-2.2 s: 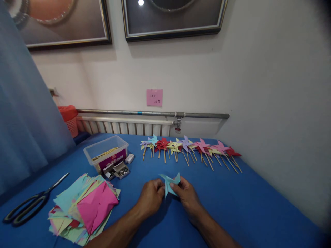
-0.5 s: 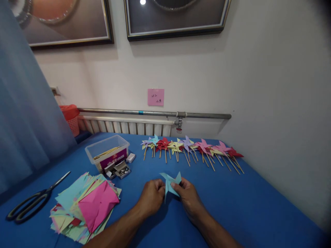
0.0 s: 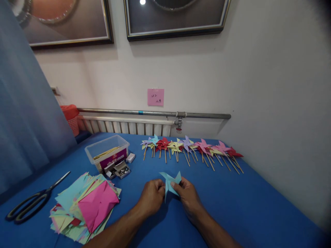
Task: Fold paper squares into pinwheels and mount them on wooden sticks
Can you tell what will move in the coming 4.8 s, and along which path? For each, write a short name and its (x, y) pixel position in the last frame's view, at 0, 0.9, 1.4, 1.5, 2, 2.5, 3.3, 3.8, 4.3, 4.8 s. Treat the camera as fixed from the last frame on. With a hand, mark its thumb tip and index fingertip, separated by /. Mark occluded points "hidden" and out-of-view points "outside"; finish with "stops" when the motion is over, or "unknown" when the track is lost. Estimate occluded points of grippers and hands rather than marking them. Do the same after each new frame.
light blue paper pinwheel on a wooden stick: (171, 183) (171, 183) (171, 183) (171, 183) (171, 183) (165, 172) (160, 166) (160, 164) (163, 162) (164, 161)
left hand: (163, 187)/(164, 194) (165, 188)/(166, 195) (164, 189)/(164, 194) (164, 188)/(165, 194) (165, 191)/(165, 195) (167, 179)/(160, 185) (163, 173)/(160, 181) (167, 177)/(162, 181) (168, 184)/(166, 192) (167, 185)/(168, 193)
right hand: (170, 180)/(169, 181) (171, 180)/(172, 180) (170, 180)/(172, 181) (170, 181)/(172, 181) (171, 181)/(173, 180) (172, 180)/(173, 187) (161, 197)/(162, 202) (165, 193)/(165, 199) (170, 190)/(168, 194) (171, 187)/(169, 192)

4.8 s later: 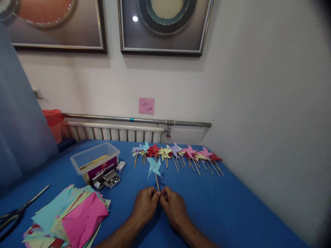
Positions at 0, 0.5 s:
light blue paper pinwheel on a wooden stick: (155, 167) (164, 147)
right hand: (161, 193)/(160, 198) (168, 163)/(168, 165)

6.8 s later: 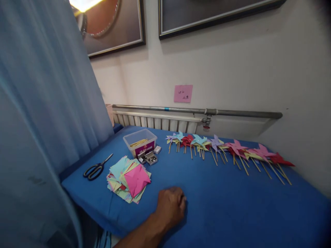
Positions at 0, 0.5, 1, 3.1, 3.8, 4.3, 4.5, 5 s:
bright pink paper square: (137, 180) (137, 180) (138, 179) (200, 173) (203, 176) (202, 176) (203, 176) (199, 174)
left hand: (182, 197)/(183, 200) (138, 183)/(141, 183) (131, 181)/(131, 173) (194, 167)/(188, 169) (188, 171)/(192, 174) (190, 171)/(192, 176) (192, 173)/(194, 177) (195, 173)/(190, 175)

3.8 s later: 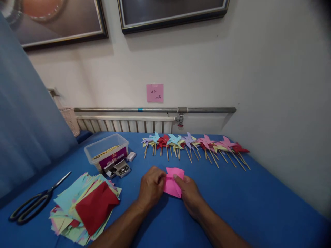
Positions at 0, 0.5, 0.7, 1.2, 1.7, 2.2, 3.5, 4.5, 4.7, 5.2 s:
bright pink paper square: (174, 182) (174, 182) (174, 181) (170, 180) (169, 181) (169, 181) (168, 183) (169, 186) (168, 185) (167, 188)
left hand: (162, 176)/(166, 179) (164, 176)/(166, 181) (166, 178)/(168, 182) (169, 178)/(164, 181) (169, 177)/(163, 180) (168, 177)/(163, 180) (167, 179)/(163, 181) (171, 180)/(166, 184) (169, 179)/(165, 183) (168, 178)/(164, 182)

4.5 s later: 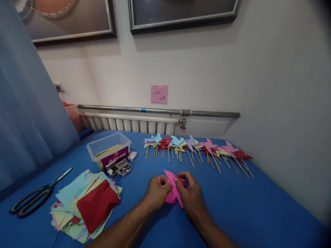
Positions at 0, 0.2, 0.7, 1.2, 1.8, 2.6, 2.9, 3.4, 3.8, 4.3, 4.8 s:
bright pink paper square: (173, 188) (172, 188) (171, 190) (171, 190) (171, 189) (172, 188) (172, 186) (171, 181) (173, 182) (172, 183) (171, 185)
left hand: (174, 183)/(168, 186) (172, 181)/(167, 184) (170, 180)/(166, 184) (168, 181)/(165, 184) (170, 181)/(166, 184) (175, 178)/(167, 184) (175, 178)/(167, 181) (172, 175)/(166, 178) (173, 175)/(167, 180) (172, 179)/(168, 179) (173, 180)/(167, 181)
right hand: (175, 177)/(176, 179) (173, 178)/(173, 179) (174, 177)/(167, 179) (170, 179)/(168, 181) (170, 179)/(167, 182) (172, 176)/(171, 185) (175, 173)/(175, 171) (172, 178)/(168, 175) (172, 178)/(169, 177) (172, 178)/(169, 176) (170, 179)/(168, 179)

